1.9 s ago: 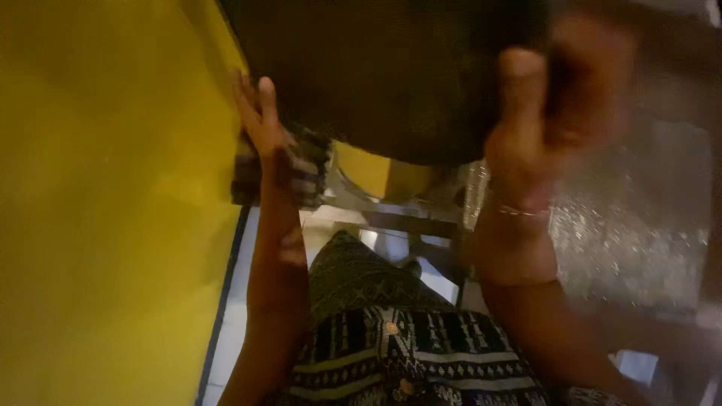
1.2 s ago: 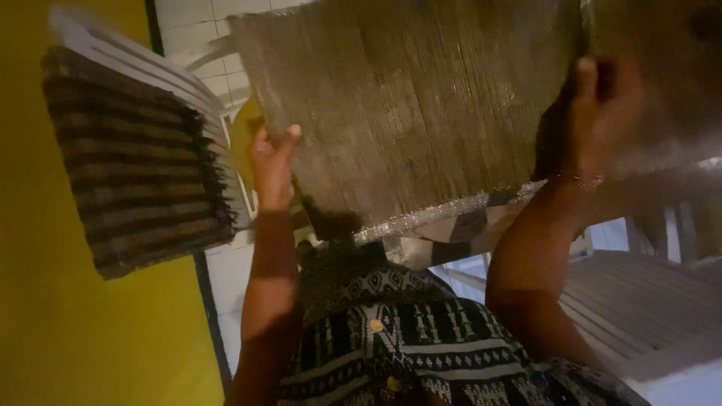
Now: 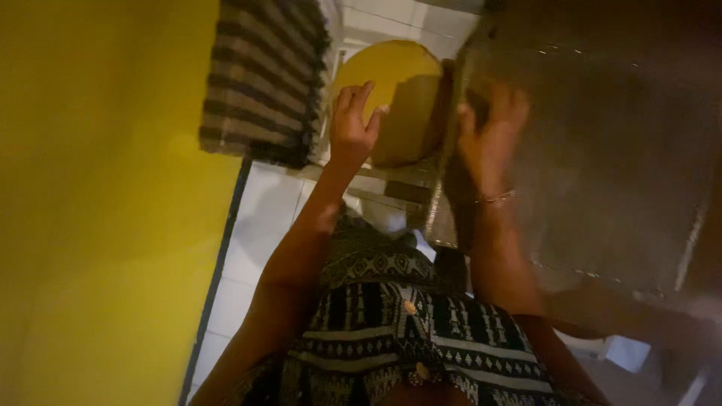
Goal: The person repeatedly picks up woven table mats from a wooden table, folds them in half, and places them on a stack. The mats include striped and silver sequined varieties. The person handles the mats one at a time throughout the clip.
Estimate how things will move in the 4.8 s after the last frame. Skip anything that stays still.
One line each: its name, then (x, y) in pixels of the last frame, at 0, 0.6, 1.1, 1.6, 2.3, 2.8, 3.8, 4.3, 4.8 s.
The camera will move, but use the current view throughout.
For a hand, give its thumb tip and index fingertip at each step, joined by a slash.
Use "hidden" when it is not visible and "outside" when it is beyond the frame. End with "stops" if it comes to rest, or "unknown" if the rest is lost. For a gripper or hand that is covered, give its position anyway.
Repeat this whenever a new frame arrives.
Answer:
silver shimmery table mat: (581, 164) (620, 216) (620, 216) (620, 216) (620, 216) (620, 216) hidden hidden hidden
black and tan striped mat: (265, 79) (314, 66) (328, 69) (342, 62) (315, 2) (474, 73) (527, 161) (537, 158) (551, 197)
left hand: (385, 108)/(376, 81) (310, 102)/(278, 49) (325, 100)/(289, 56) (328, 105)/(292, 52) (281, 49)/(280, 44) (334, 64)/(346, 59) (409, 133)/(402, 106) (403, 130)/(383, 88) (289, 96)/(253, 65)
right hand: (462, 108)/(490, 84) (361, 114)/(361, 107) (363, 121)/(368, 123) (378, 111)/(383, 118) outside (714, 105)/outside (637, 184)/(654, 191) (533, 109)/(582, 77) (354, 108)/(363, 82)

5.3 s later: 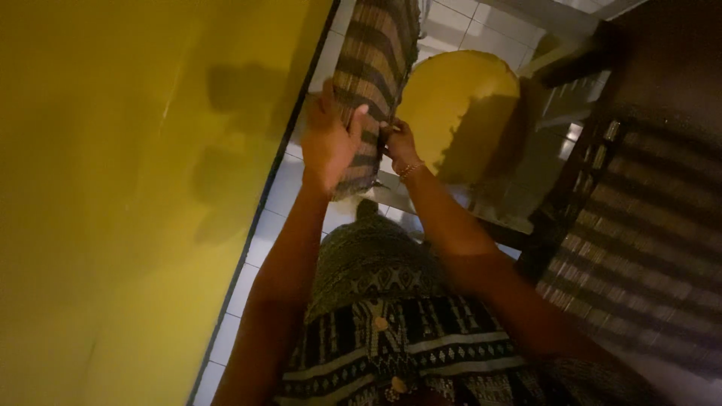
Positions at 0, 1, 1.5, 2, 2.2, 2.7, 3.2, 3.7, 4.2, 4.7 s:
black and tan striped mat: (367, 90) (456, 158) outside (716, 264) (637, 234) (616, 209) (639, 217) stops
brown and tan plaid mat: hidden hidden (354, 182) (354, 182) (354, 182) (354, 182) (354, 182) (351, 92) (353, 74) (349, 57)
left hand: (368, 109)/(327, 82) (336, 80)/(330, 70) (322, 88)/(317, 83) (467, 159)/(464, 134) (463, 153)/(454, 141) (453, 146)/(447, 102) (372, 114)/(341, 77) (317, 100)/(298, 59) (360, 121)/(329, 93) (351, 121)/(318, 72)
right hand: (383, 121)/(393, 119) (470, 108)/(473, 104) outside outside (676, 198)/(691, 198) (655, 166)/(710, 165) (434, 119)/(451, 81) (362, 109)/(365, 94) (373, 105)/(375, 103) (370, 102)/(376, 97)

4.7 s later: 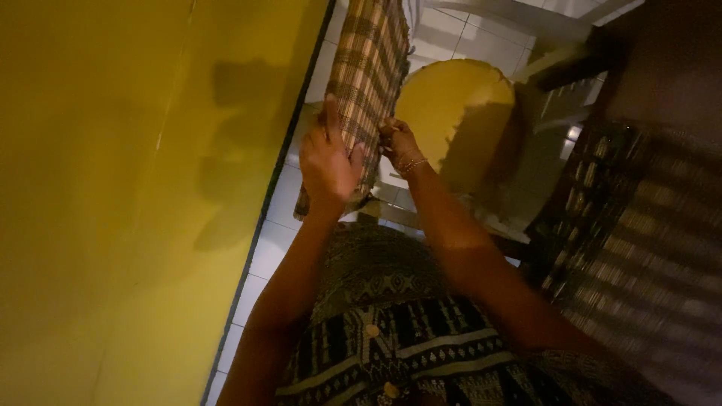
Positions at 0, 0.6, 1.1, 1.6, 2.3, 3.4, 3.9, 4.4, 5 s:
brown and tan plaid mat: (363, 90) (366, 98) (386, 101) (400, 126) (582, 221) (569, 214) (628, 260) stops
black and tan striped mat: hidden hidden hidden hidden (301, 215) (301, 215) (301, 215) (338, 107) (340, 83)
left hand: (363, 149)/(331, 103) (365, 150)/(334, 104) (371, 146)/(345, 100) (299, 94)/(286, 78) (407, 147)/(366, 166) (439, 187)/(430, 156) (323, 151)/(291, 121) (335, 135)/(325, 86) (342, 134)/(326, 79)
right hand: (381, 127)/(387, 122) (382, 127)/(387, 128) (428, 112)/(434, 115) (488, 129)/(500, 102) outside (587, 177)/(647, 160) (365, 150)/(380, 120) (366, 136)/(365, 131) (370, 137)/(361, 139)

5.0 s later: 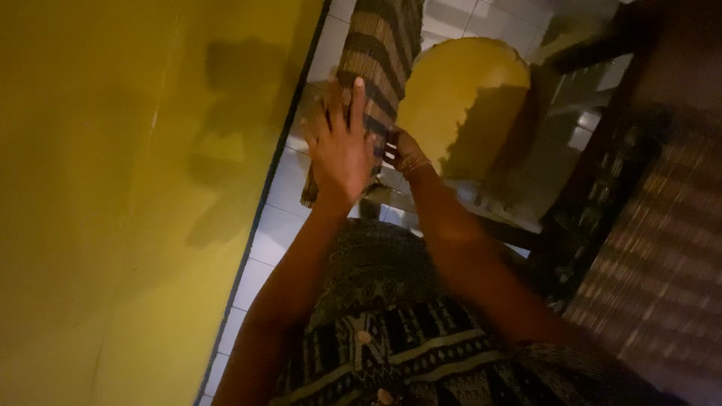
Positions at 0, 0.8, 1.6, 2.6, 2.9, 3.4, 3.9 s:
black and tan striped mat: (372, 85) (374, 99) (411, 234) (657, 252) (591, 204) (612, 222) (631, 254)
left hand: (372, 136)/(358, 80) (365, 134)/(347, 80) (283, 100)/(258, 79) (457, 192)/(450, 173) (460, 183)/(453, 166) (474, 191)/(469, 152) (374, 172)/(344, 133)
right hand: (391, 130)/(381, 132) (403, 133)/(409, 131) (552, 206)/(575, 200) outside (713, 205)/(715, 221) (644, 176)/outside (418, 137)/(450, 94)

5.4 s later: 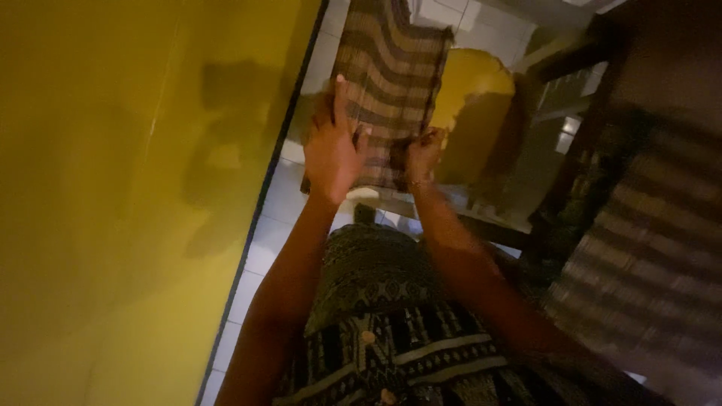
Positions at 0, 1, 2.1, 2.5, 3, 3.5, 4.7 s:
brown and tan striped mat: (384, 101) (587, 330) (598, 234) (627, 260) (677, 337) stops
black and tan striped mat: hidden (375, 333) (375, 333) (375, 333) (375, 333) (347, 144) outside
left hand: (363, 130)/(337, 80) (248, 130)/(273, 118) (464, 206)/(470, 166) (440, 197)/(437, 175) (318, 153)/(282, 123) (345, 189)/(309, 159) (276, 136)/(265, 122)
right hand: (426, 133)/(427, 131) outside (699, 236)/(713, 227) (685, 163)/outside (391, 150)/(389, 136) (379, 182)/(387, 173) (421, 202)/(424, 193)

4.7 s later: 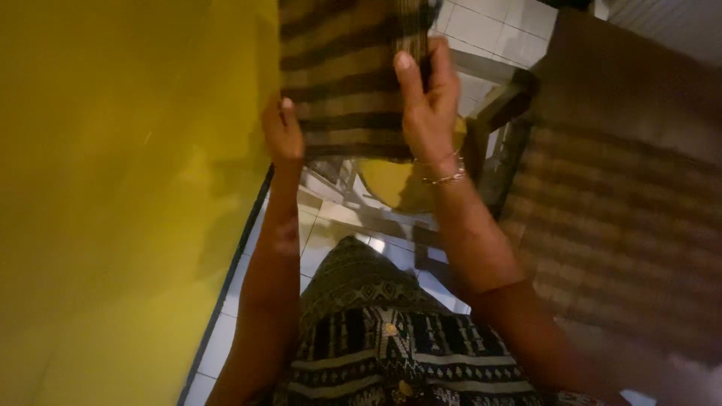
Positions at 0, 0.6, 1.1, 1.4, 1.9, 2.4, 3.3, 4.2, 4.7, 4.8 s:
black and tan striped mat: (347, 68) (654, 194) (577, 192) (538, 184) (552, 181) (593, 209) stops
silver shimmery table mat: hidden (282, 105) (282, 105) (282, 105) (282, 105) (282, 105) (333, 102) (342, 84) (343, 114) (346, 110)
left hand: (288, 104)/(279, 98) (345, 101)/(342, 81) (436, 165)/(430, 138) (426, 169)/(405, 178) (407, 159)/(395, 118) (285, 119)/(248, 94) (316, 148)/(291, 121) (348, 128)/(327, 107) (331, 163)/(321, 137) (333, 165)/(323, 141)
right hand: (402, 59)/(404, 56) outside (676, 205)/(690, 203) (624, 204)/(632, 219) (581, 148)/(621, 127) (368, 110)/(370, 78) (356, 158)/(356, 156) (385, 112)/(402, 67) (377, 153)/(379, 146) (384, 150)/(387, 142)

